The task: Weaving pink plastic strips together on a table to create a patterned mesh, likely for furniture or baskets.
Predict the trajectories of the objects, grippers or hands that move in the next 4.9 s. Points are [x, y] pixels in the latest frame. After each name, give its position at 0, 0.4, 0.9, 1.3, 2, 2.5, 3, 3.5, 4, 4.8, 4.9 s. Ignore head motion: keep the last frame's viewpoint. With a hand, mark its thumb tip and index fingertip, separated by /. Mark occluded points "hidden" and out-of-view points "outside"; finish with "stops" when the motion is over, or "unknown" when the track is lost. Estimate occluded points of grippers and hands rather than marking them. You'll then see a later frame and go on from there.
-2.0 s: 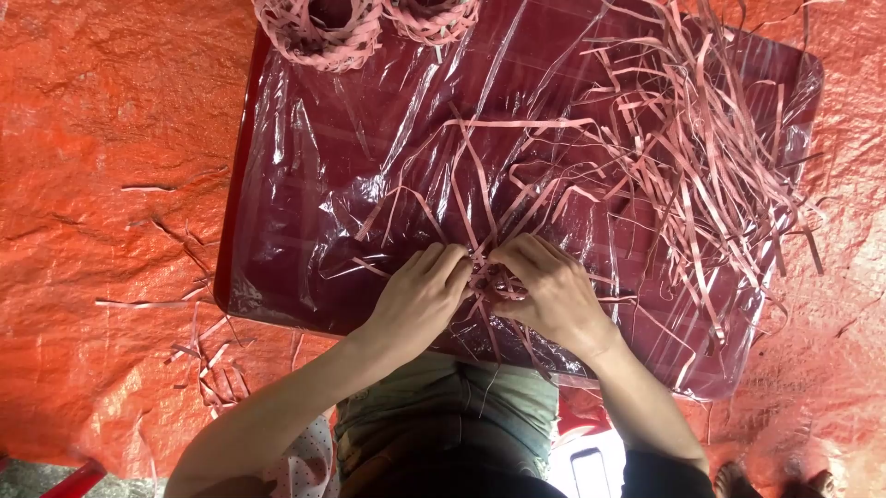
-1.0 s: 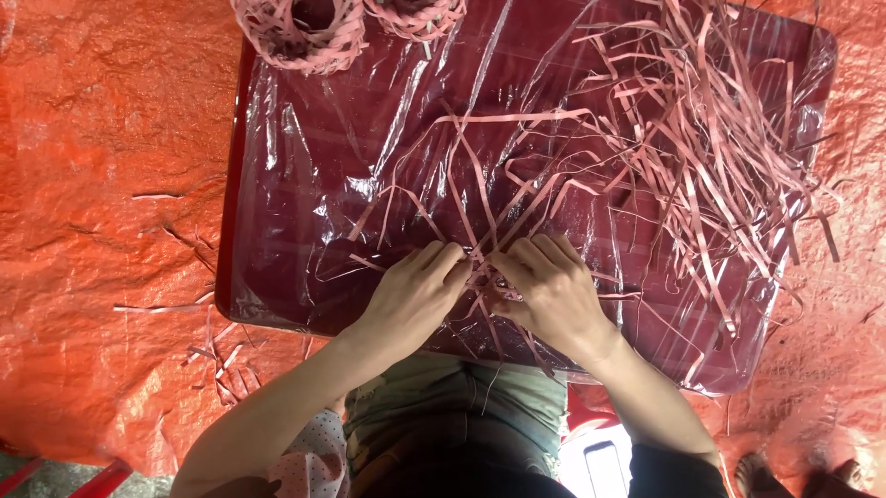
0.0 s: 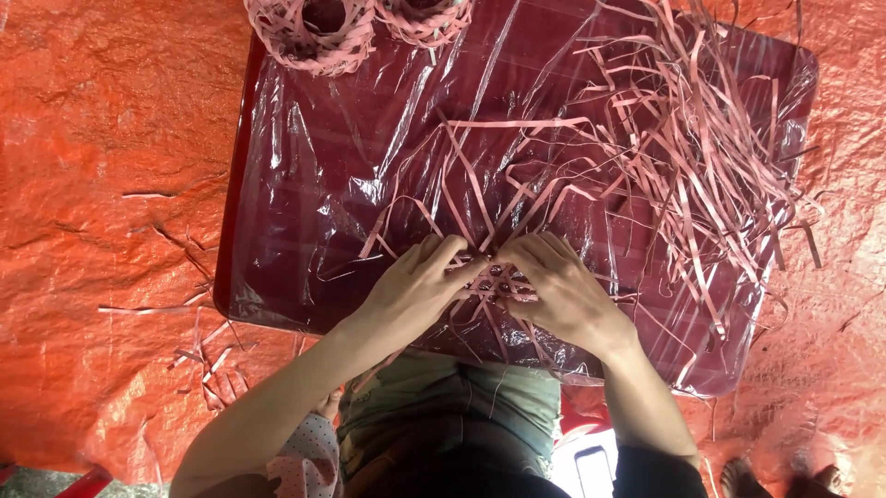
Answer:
woven pink strip mesh: [489, 282] [490, 283] [493, 282] [494, 284] [507, 295] [500, 285] stops
single pink plastic strip: hidden hidden hidden hidden hidden hidden hidden [529, 258] [479, 266] [493, 312] [495, 313]
pile of loose pink strips: [696, 145] [696, 145] [696, 145] [696, 145] [696, 145] [696, 145] [707, 133] [710, 161] stops
left hand: [468, 291]/[483, 264] [466, 290]/[481, 266] [468, 297]/[480, 269] [468, 292]/[480, 270] [460, 283]/[478, 256] [473, 285]/[487, 261] [484, 299]/[499, 267] [480, 279]/[493, 271] [433, 265]/[447, 234] [464, 318]/[490, 296] [463, 319]/[490, 295]
right hand: [512, 303]/[497, 263] [504, 303]/[497, 264] [505, 298]/[499, 267] [507, 302]/[502, 269] [532, 274]/[523, 255] [700, 189]/[701, 182] [687, 189]/[687, 191] [551, 250]/[557, 252] [567, 251]/[571, 245] [531, 209]/[547, 203] [545, 204]/[553, 204]

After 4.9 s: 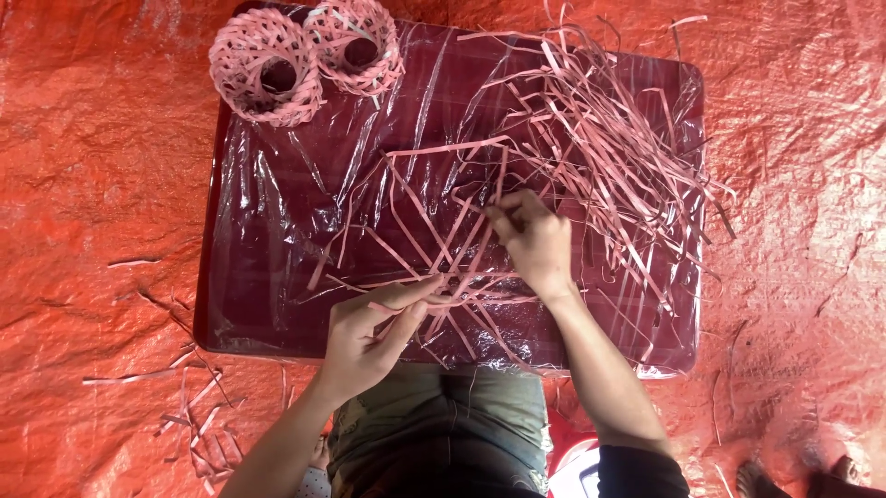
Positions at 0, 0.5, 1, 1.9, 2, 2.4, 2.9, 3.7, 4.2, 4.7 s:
single pink plastic strip: [443, 299] [416, 296] [405, 272] [427, 277] [424, 274] [487, 166] [454, 208] hidden hidden hidden
left hand: [416, 308]/[435, 283] [348, 294]/[356, 255] [344, 272]/[332, 224] [373, 293]/[381, 261] [357, 283]/[357, 245] [429, 272]/[388, 205] [425, 254]/[374, 201] [450, 305]/[462, 307] [443, 293]/[413, 234] [453, 309]/[440, 269]
right hand: [490, 213]/[497, 212] [644, 174]/[641, 174] [688, 172]/[749, 185] [478, 264]/[466, 263] [480, 269]/[469, 268] [524, 232]/[507, 222] [481, 248]/[459, 246] [494, 267]/[448, 265] [470, 269]/[462, 272] [482, 270]/[464, 274]

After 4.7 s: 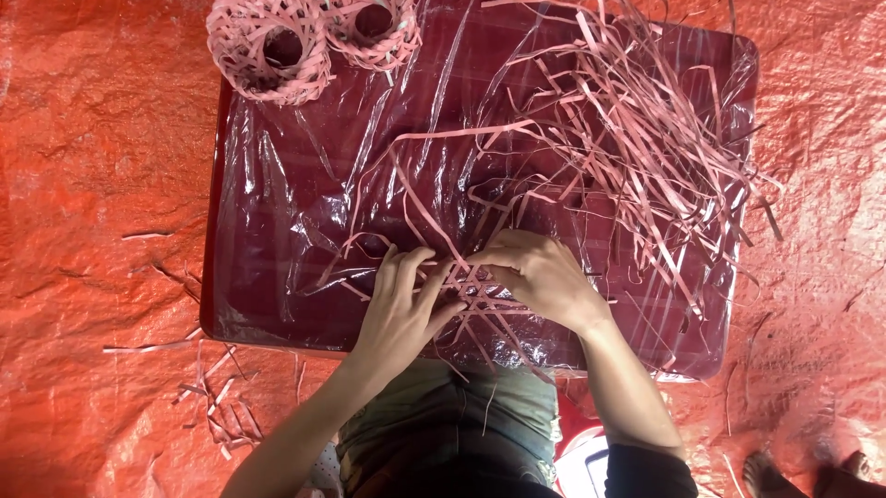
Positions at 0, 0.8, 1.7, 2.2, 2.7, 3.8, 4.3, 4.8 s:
woven pink strip mesh: [468, 285] [465, 282] [464, 277] [463, 258] [465, 253] [470, 250] stops
left hand: [462, 304]/[449, 262] [459, 294]/[444, 264] [455, 286]/[444, 255] [455, 235]/[477, 209] [452, 240]/[451, 241] [445, 269]/[447, 235] [443, 267]/[450, 233] [443, 261]/[453, 213]
right hand: [494, 266]/[474, 270] [489, 259]/[473, 265] [465, 259]/[453, 255] [482, 236]/[472, 243] [473, 225]/[472, 222] [501, 240]/[490, 232] [502, 240]/[489, 238] [488, 236]/[483, 231]

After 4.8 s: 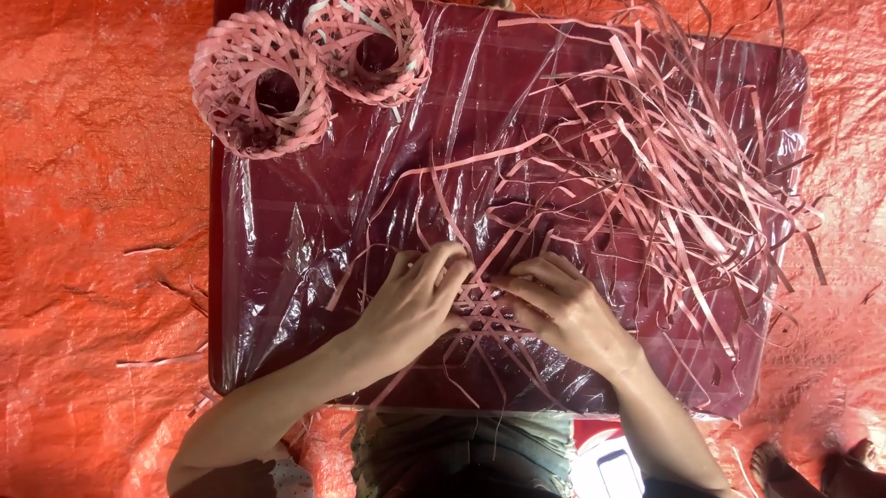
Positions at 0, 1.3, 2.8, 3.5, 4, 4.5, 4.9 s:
left hand: [457, 318]/[467, 272] [451, 326]/[462, 293] [457, 340]/[459, 299] [466, 328]/[462, 293] [471, 337]/[469, 297] [475, 343]/[470, 301] [479, 344]/[470, 306]
right hand: [506, 302]/[500, 297] [489, 329]/[489, 296] [486, 350]/[489, 289] [487, 329]/[490, 292] [495, 339]/[492, 297] [497, 345]/[492, 304] [502, 345]/[498, 307]

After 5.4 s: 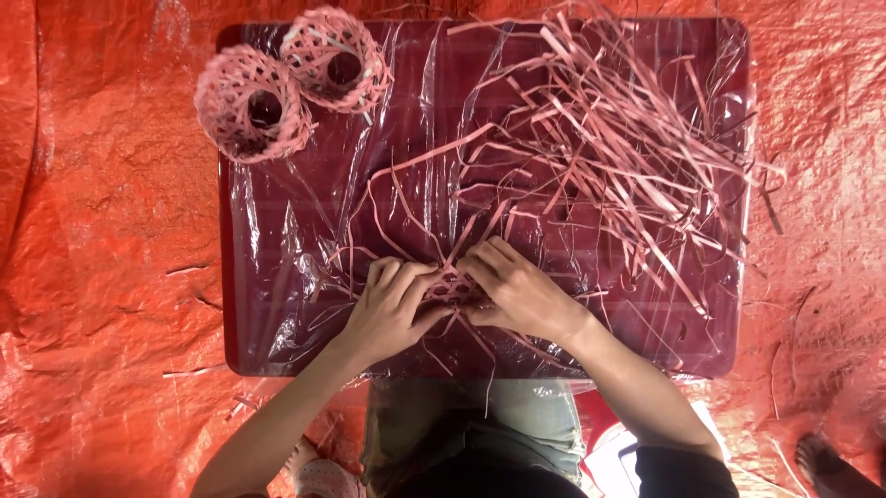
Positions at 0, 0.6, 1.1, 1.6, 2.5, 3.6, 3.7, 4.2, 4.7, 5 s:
woven pink strip mesh: [450, 288] [447, 290] [436, 288] [406, 351] [410, 400] [426, 279] [418, 280] [409, 284] [421, 287] [420, 282]
left hand: [450, 310]/[441, 277] [448, 275]/[442, 251] [418, 274]/[413, 267] [381, 332]/[378, 322] [387, 381]/[384, 372] [407, 294]/[386, 293] [401, 302]/[376, 301] [375, 306]/[390, 286] [397, 302]/[408, 284] [395, 294]/[407, 282]
right hand: [471, 307]/[463, 275] [478, 317]/[464, 273] [478, 278]/[486, 252] [625, 233]/[526, 239] [586, 188]/[574, 187] [570, 205]/[539, 178] [565, 235]/[552, 188] [452, 301]/[442, 284] [447, 314]/[435, 294] [451, 304]/[436, 294]

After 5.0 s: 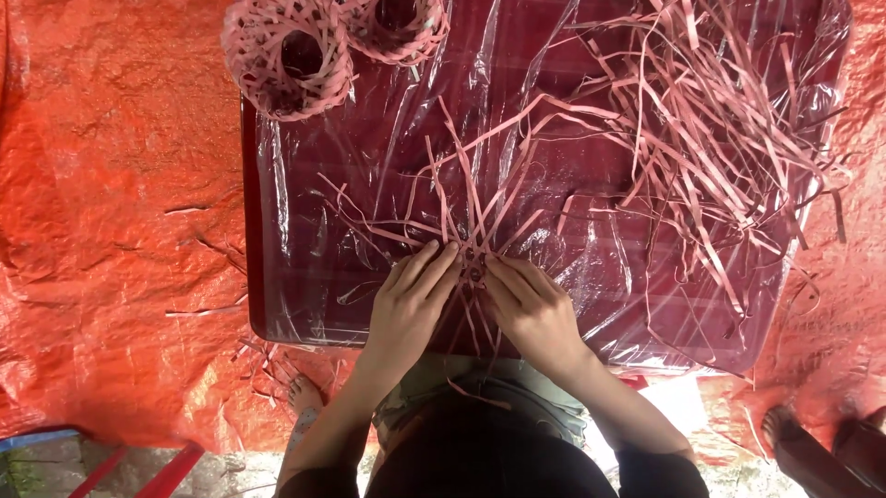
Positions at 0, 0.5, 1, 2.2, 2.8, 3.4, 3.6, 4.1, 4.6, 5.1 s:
left hand: [445, 275]/[459, 264] [455, 276]/[465, 253] [455, 279]/[459, 263] [452, 271]/[459, 265] [448, 273]/[458, 262] [450, 272]/[458, 245] [453, 277]/[465, 241] [444, 273]/[463, 246] [456, 277]/[461, 254] [464, 279]/[467, 250]
right hand: [502, 289]/[488, 277] [500, 287]/[496, 267] [514, 281]/[499, 274] [495, 280]/[500, 271] [524, 293]/[519, 282] [510, 292]/[511, 279] [495, 284]/[490, 252] [503, 281]/[486, 252] [500, 280]/[484, 255] [502, 278]/[480, 258]

